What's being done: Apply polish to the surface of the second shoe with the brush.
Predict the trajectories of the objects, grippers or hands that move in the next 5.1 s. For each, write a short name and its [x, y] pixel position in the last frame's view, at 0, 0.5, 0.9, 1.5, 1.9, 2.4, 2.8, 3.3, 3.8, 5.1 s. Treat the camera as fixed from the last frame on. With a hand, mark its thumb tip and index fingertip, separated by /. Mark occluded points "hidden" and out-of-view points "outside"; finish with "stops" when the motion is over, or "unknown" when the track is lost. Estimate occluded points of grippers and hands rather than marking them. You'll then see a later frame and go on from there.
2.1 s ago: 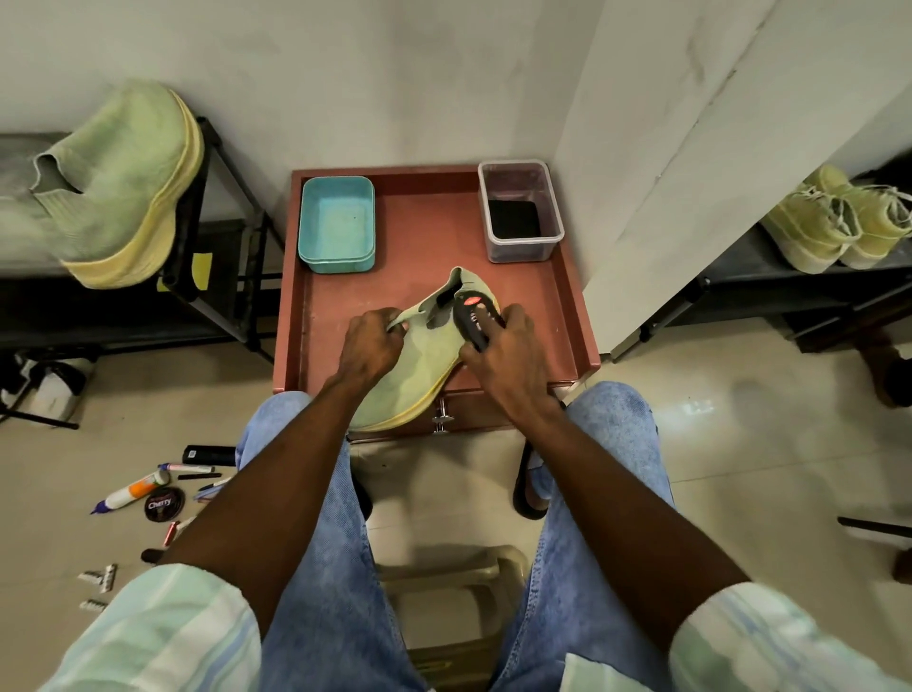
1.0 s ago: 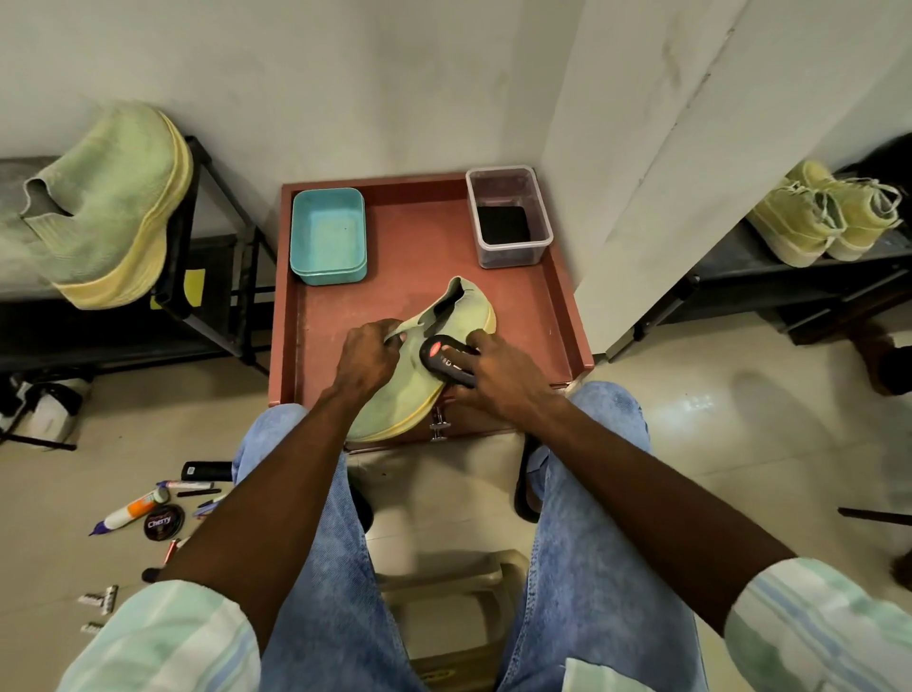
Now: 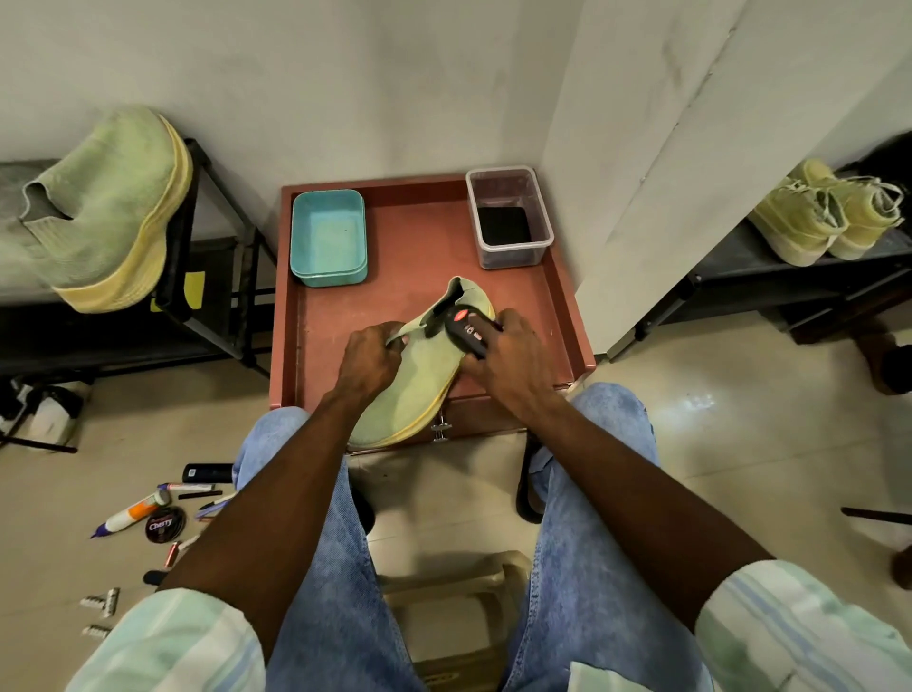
light green slip-on shoe with yellow sole: [416, 368] [419, 366] [419, 367] [420, 369] [417, 365] [424, 357] [403, 335] stops
black shoe polish brush with red logo: [472, 331] [493, 319] [496, 320] [471, 335] [466, 344] [511, 302] [520, 304] [505, 329] [512, 339] [466, 342]
left hand: [399, 337]/[407, 329] [398, 336]/[404, 327] [396, 338]/[403, 328] [399, 337]/[405, 329] [396, 337]/[403, 329] [399, 329]/[411, 315] [397, 351]/[369, 316] [428, 363]/[414, 307] [411, 367]/[404, 336] [399, 366]/[409, 346]
right hand: [460, 366]/[472, 328] [477, 348]/[489, 315] [478, 349]/[492, 311] [469, 363]/[474, 320] [458, 381]/[462, 333] [506, 320]/[514, 293] [519, 310]/[517, 298] [496, 335]/[509, 314] [491, 343]/[515, 322] [475, 379]/[473, 331]

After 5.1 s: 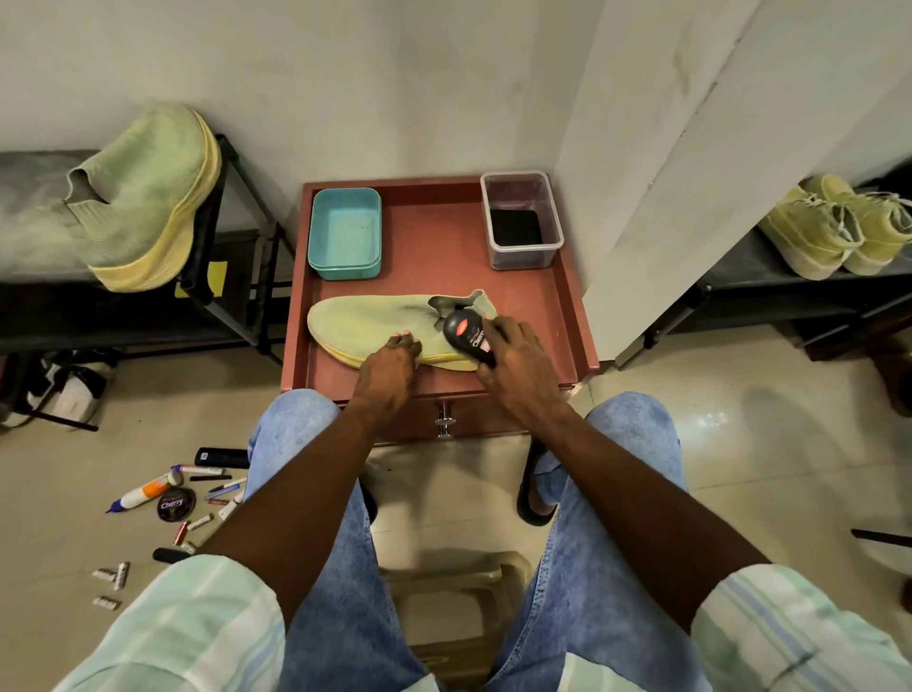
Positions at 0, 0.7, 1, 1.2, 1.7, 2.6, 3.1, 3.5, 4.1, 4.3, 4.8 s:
black shoe polish brush with red logo: [472, 337] [456, 337] [452, 339] [455, 339] [471, 342] [508, 338] [445, 348] [463, 331] [461, 331] [502, 312] [466, 311]
left hand: [407, 358]/[417, 340] [403, 362]/[414, 346] [402, 364]/[415, 349] [401, 362]/[416, 342] [405, 357]/[416, 339] [407, 354]/[412, 345] [412, 332]/[415, 341] [414, 325]/[419, 327] [417, 326]/[418, 330] [416, 325]/[416, 327] [372, 374]/[361, 334]
right hand: [479, 373]/[479, 326] [483, 368]/[463, 330] [467, 373]/[444, 338] [472, 368]/[452, 331] [487, 379]/[465, 343] [504, 372]/[495, 331] [460, 380]/[440, 340] [470, 365]/[461, 322] [467, 365]/[459, 324] [494, 342]/[502, 304] [463, 349]/[465, 307]

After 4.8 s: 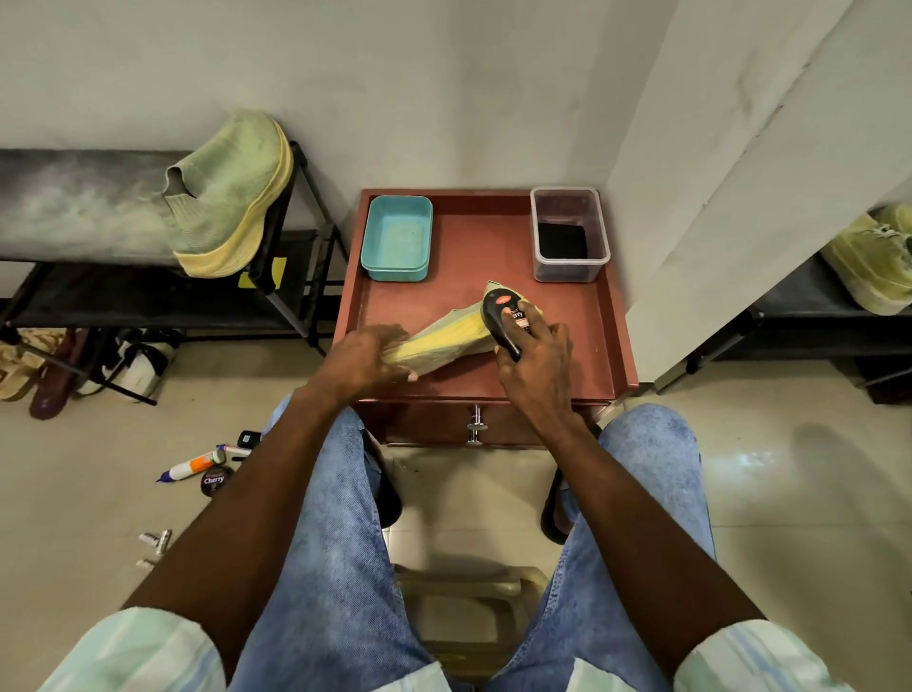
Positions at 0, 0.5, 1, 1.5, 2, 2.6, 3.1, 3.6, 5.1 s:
light green slip-on shoe with yellow sole: [443, 337] [438, 338] [444, 333] [447, 331] [448, 330] [452, 326] [445, 328] [455, 328] [436, 320]
black shoe polish brush with red logo: [506, 318] [495, 319] [461, 330] [464, 331] [452, 335] [451, 334] [495, 311] [469, 317] [541, 310]
left hand: [411, 371]/[403, 333] [405, 360]/[399, 333] [404, 356]/[398, 327] [411, 354]/[409, 326] [414, 353]/[407, 326] [414, 358]/[411, 329] [383, 362]/[383, 337] [401, 360]/[404, 350] [481, 346]/[468, 305]
right hand: [501, 354]/[506, 314] [479, 352]/[495, 305] [452, 371]/[459, 311] [463, 367]/[470, 313] [455, 374]/[445, 330] [457, 362]/[452, 319] [489, 342]/[492, 301] [455, 356]/[447, 311] [526, 336]/[541, 299]

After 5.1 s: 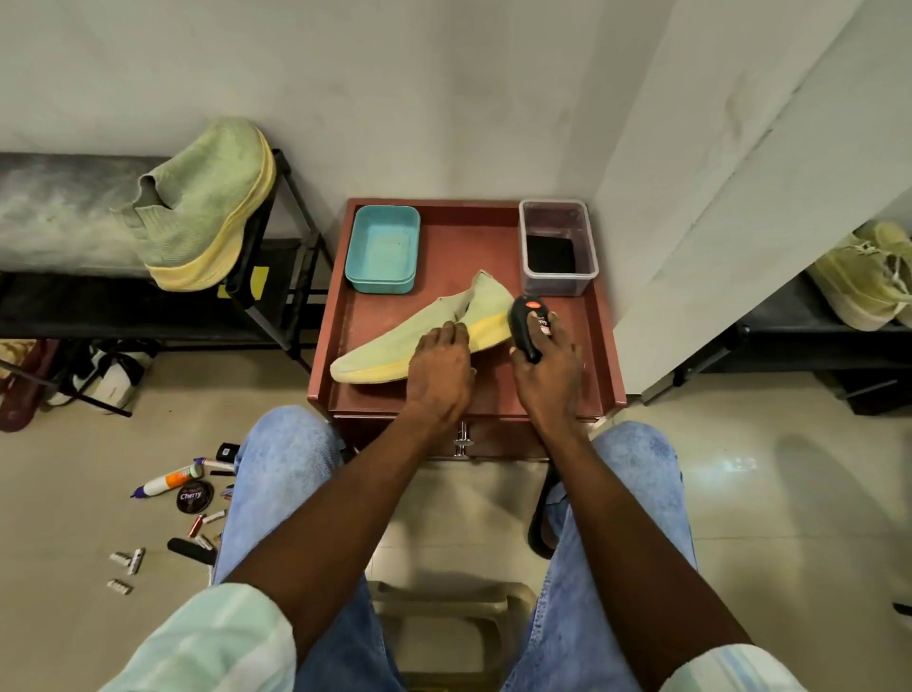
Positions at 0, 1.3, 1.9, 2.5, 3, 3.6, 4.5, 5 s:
light green slip-on shoe with yellow sole: [425, 335] [399, 306] [396, 311] [433, 315] stops
black shoe polish brush with red logo: [532, 327] [458, 325] [446, 324] [432, 330] [471, 322] [500, 315] [509, 300] [557, 309]
left hand: [471, 363]/[458, 321] [390, 356]/[355, 296] [364, 364]/[339, 335] [379, 366]/[364, 340] [395, 370]/[382, 333] [387, 366]/[370, 331] [387, 348]/[394, 314] [391, 351]/[397, 317]
right hand: [516, 353]/[532, 316] [444, 357]/[467, 303] [442, 354]/[448, 309] [412, 368]/[415, 323] [460, 347]/[474, 307] [484, 345]/[487, 302] [492, 337]/[494, 294] [550, 324]/[559, 304]

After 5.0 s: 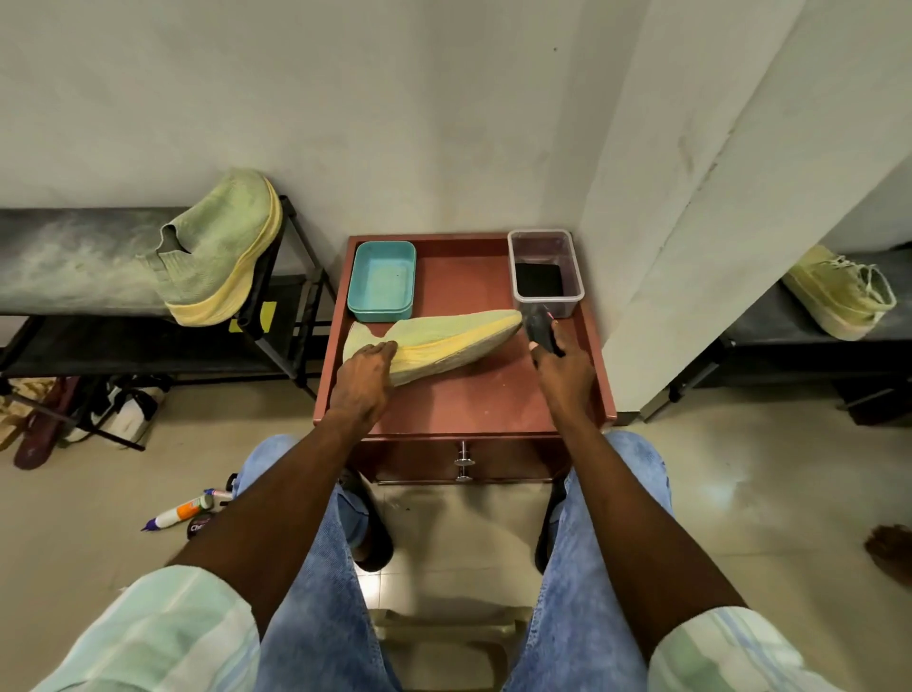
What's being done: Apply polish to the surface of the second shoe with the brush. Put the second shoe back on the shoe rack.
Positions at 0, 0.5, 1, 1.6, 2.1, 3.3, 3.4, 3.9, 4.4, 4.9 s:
light green slip-on shoe with yellow sole: [432, 344] [435, 352] [431, 356] [437, 356] [437, 358] [458, 372] [458, 373] [461, 374] [377, 340] [25, 272]
black shoe polish brush with red logo: [542, 330] [539, 359] [510, 340] [430, 389] [430, 384] [550, 378] stops
left hand: [389, 375]/[393, 343] [382, 379]/[387, 346] [385, 388]/[393, 355] [392, 401]/[392, 368] [385, 405]/[377, 370] [414, 424]/[393, 393] [413, 428]/[377, 381] [447, 453]/[405, 407] [366, 401]/[324, 382] [46, 354]/outside
right hand: [536, 344]/[545, 325] [537, 356]/[546, 345] [504, 371]/[510, 334] [435, 420]/[421, 383] [424, 422]/[419, 380] [523, 400]/[553, 378] [523, 399]/[551, 375] [502, 417]/[515, 385] [445, 364]/[456, 341] [247, 296]/[244, 287]

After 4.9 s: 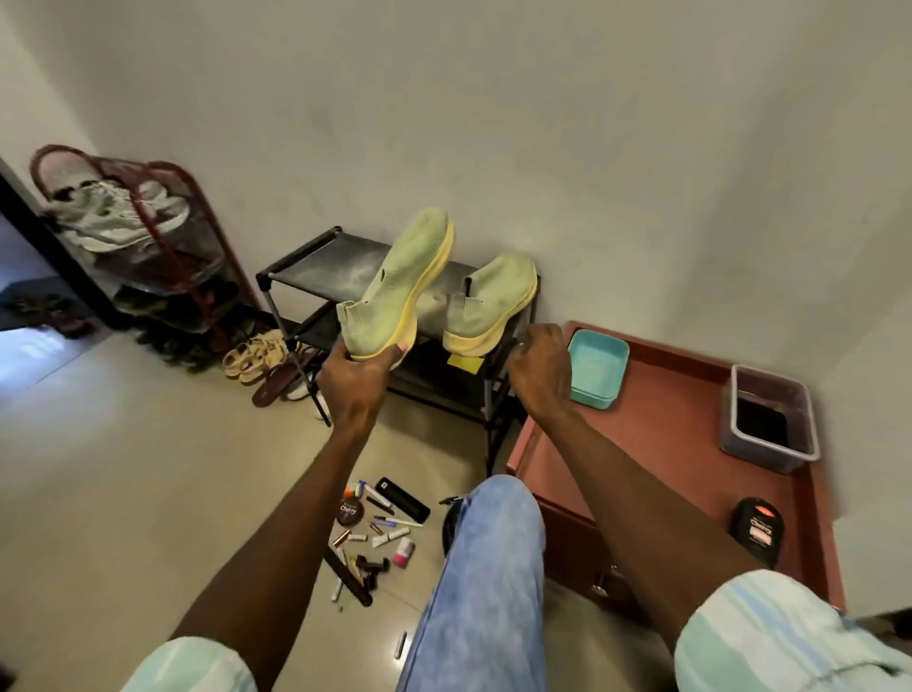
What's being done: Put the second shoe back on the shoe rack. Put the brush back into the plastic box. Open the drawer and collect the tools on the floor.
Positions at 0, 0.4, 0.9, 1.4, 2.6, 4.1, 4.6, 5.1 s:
light green slip-on shoe with yellow sole: [400, 287] [423, 280] [441, 283] stops
black shoe polish brush with red logo: [757, 532] [757, 532] [757, 532] [757, 532] [755, 521] [583, 358] stops
left hand: [404, 344]/[369, 331] [418, 312]/[391, 299] [438, 323]/[413, 306] [418, 322]/[387, 295] [628, 480]/[625, 445] [553, 383]/[550, 370] [574, 426]/[574, 406] [582, 570]/[581, 547]
right hand: [525, 347]/[522, 339] [492, 306]/[496, 293] [491, 308]/[496, 298] [512, 340]/[513, 329] [722, 520]/[771, 518] [584, 373]/[585, 360] [629, 427]/[622, 418] [636, 610]/[631, 577]

